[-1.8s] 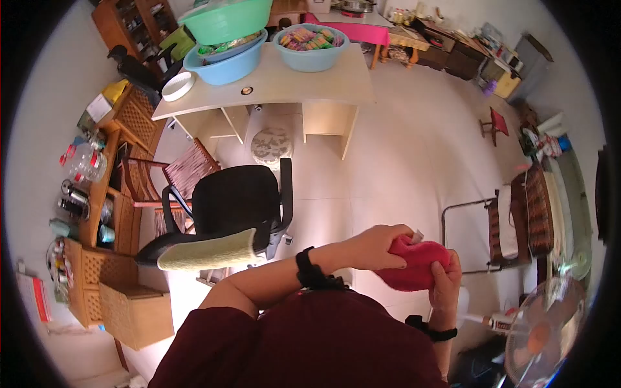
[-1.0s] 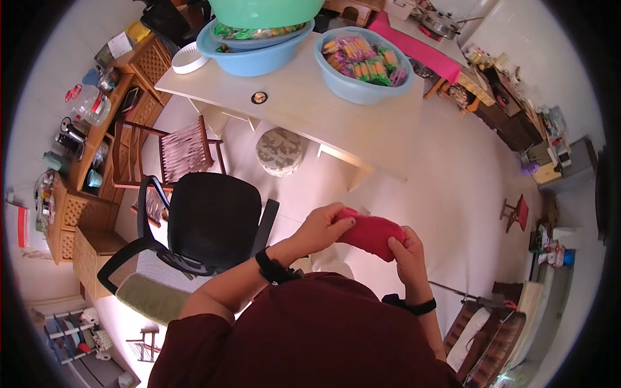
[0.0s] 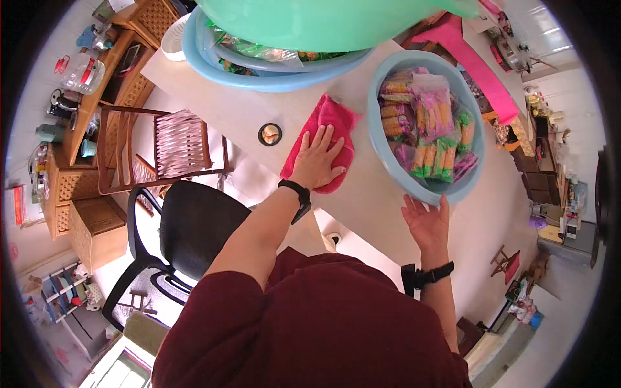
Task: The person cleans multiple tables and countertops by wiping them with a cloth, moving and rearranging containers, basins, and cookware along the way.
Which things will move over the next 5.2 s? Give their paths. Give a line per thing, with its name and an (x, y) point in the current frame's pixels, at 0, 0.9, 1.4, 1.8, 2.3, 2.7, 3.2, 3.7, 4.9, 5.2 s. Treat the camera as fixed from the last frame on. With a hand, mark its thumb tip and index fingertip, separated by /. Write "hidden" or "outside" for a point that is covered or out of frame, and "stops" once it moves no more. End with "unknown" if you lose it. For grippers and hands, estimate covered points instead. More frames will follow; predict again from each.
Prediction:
pink-red cleaning cloth: (322, 143) (331, 154) (378, 67) (393, 175) (417, 86) (469, 145) (396, 240) (363, 99) (352, 187) (319, 166)
blue basin of snack packets: (426, 127) (459, 232) (456, 235) (454, 235) (452, 233) (475, 275) (484, 298) (488, 208) (487, 152) (487, 152)
left hand: (343, 167)/(342, 138) (347, 180)/(350, 152) (397, 74)/(395, 58) (399, 195)/(411, 188) (432, 97)/(434, 82) (474, 160)/(480, 155) (394, 260)/(406, 260) (377, 110)/(382, 92) (365, 215)/(373, 198) (333, 186)/(334, 165)
right hand: (442, 196)/(421, 193) (465, 284)/(461, 273) (459, 290)/(453, 284) (456, 291)/(451, 284) (445, 298)/(443, 288) (438, 330)/(442, 321) (447, 346)/(449, 338) (472, 275)/(472, 262) (470, 212)/(446, 207) (443, 189)/(424, 192)

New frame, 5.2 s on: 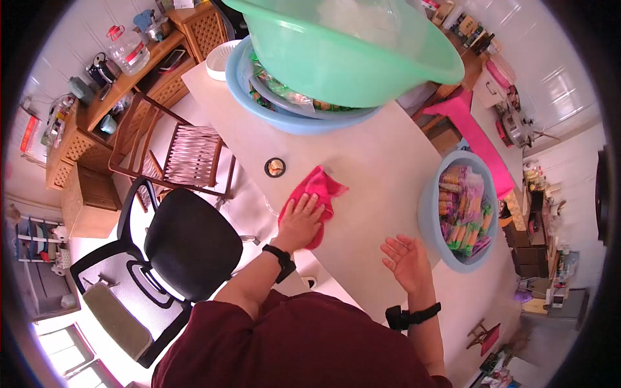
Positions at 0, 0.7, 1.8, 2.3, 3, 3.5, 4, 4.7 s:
pink-red cleaning cloth: (311, 206) (292, 189) stops
large green plastic basin: (344, 50) (343, 40) (348, 64) (399, 100) (457, 110) (486, 118) (545, 204) (558, 257)
clear plastic bowl holding plastic bags: (359, 17) (359, 17) outside (433, 36) outside outside (325, 23) (316, 22)
left hand: (320, 224)/(324, 206) (235, 76)/(227, 62) outside outside unknown
right hand: (417, 238)/(400, 238) (469, 86)/(429, 97) (439, 133)/(430, 107) (474, 220)/(474, 182) unknown

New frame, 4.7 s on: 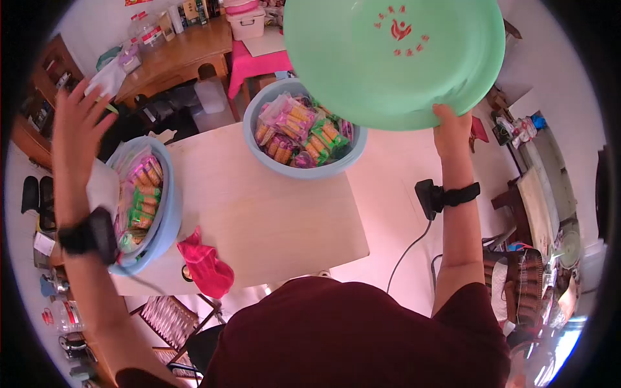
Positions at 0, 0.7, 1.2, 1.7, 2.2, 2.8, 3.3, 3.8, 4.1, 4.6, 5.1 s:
pink-red cleaning cloth: (206, 265) (206, 265) (206, 265) (205, 264) (215, 259) (339, 229) (358, 202) (403, 94) (386, 64) (339, 39) (285, 46)
large green plastic basin: (396, 44) (297, 123) (301, 137) stops
left hand: (55, 109)/(76, 96) (243, 162)/(245, 152) (259, 181)/(251, 186) (200, 276)/(195, 273) (243, 252)/(218, 239) (377, 231)/(366, 213) (380, 182)/(379, 174) (399, 78)/(398, 77) (389, 53)/(380, 56) (334, 36)/(332, 39) (272, 33)/(272, 35)
right hand: (438, 105)/(448, 82) (369, 160)/(348, 155) (368, 185)/(349, 175) (382, 236)/(374, 221) (418, 280)/(415, 266) (464, 242)/(465, 233) (437, 153)/(432, 147) (411, 82)/(402, 85) (392, 55)/(388, 55) (342, 24)/(336, 24) (283, 27)/(279, 31)

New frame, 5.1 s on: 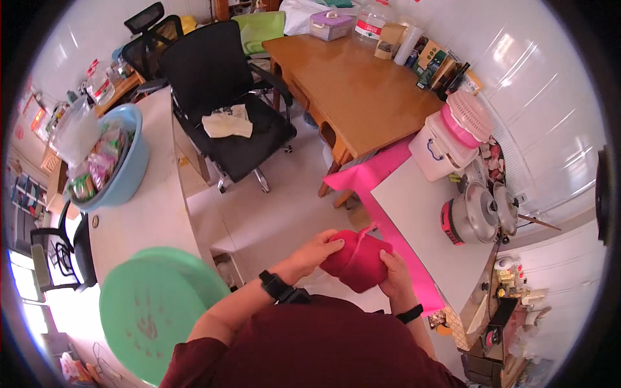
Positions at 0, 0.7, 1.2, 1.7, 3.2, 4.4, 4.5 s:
pink-red cleaning cloth: (357, 259) (346, 112) (353, 85) (357, 77) (342, 82) (344, 40) (346, 39)
left hand: (344, 240)/(350, 238) (351, 98)/(351, 97) (358, 59)/(358, 61) (348, 43)/(351, 44) (342, 68)/(341, 67) (348, 36)/(344, 36) (350, 36)/(345, 33)
right hand: (383, 250)/(377, 243) (348, 108)/(350, 104) (360, 77)/(358, 80) (384, 85)/(382, 82) (385, 130)/(398, 132) (394, 126)/(406, 130) (394, 127)/(406, 131)

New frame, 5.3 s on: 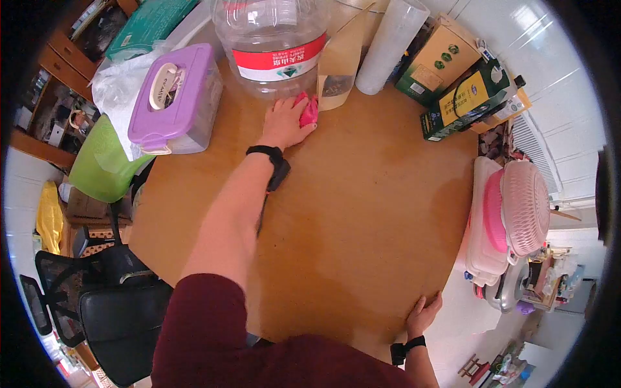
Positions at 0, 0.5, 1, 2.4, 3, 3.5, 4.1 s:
pink-red cleaning cloth: (302, 112) (264, 169) (151, 183) (254, 151) (310, 130) (357, 122) (406, 104)
left hand: (308, 123)/(307, 101) (260, 185)/(269, 167) (156, 190)/(155, 177) (262, 162)/(258, 140) (311, 147)/(322, 130) (356, 136)/(367, 121) (405, 116)/(413, 107)

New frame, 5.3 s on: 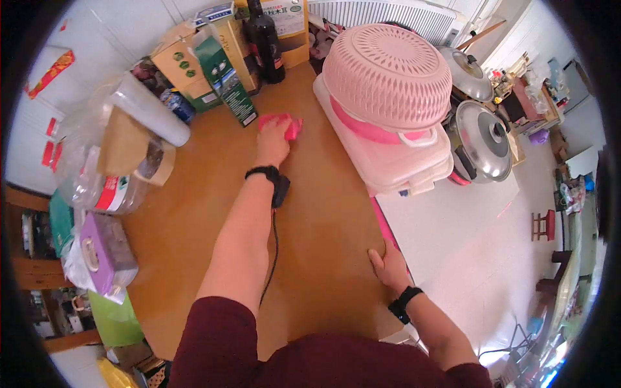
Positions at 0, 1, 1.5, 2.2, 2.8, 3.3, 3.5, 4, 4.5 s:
pink-red cleaning cloth: (280, 127) (358, 216) (362, 343) (206, 147) (191, 152) (221, 253) (275, 323) (236, 266) (212, 118)
left hand: (282, 137)/(288, 120) (365, 234)/(376, 215) (358, 357)/(376, 347) (210, 155)/(212, 137) (191, 162)/(194, 146) (229, 266)/(228, 250) (282, 335)/(285, 323) (239, 279)/(242, 262) (218, 124)/(219, 113)
right hand: (372, 251)/(381, 240) (373, 253)/(381, 239) (403, 277)/(404, 267) (379, 271)/(383, 262) (382, 272)/(384, 264) stops

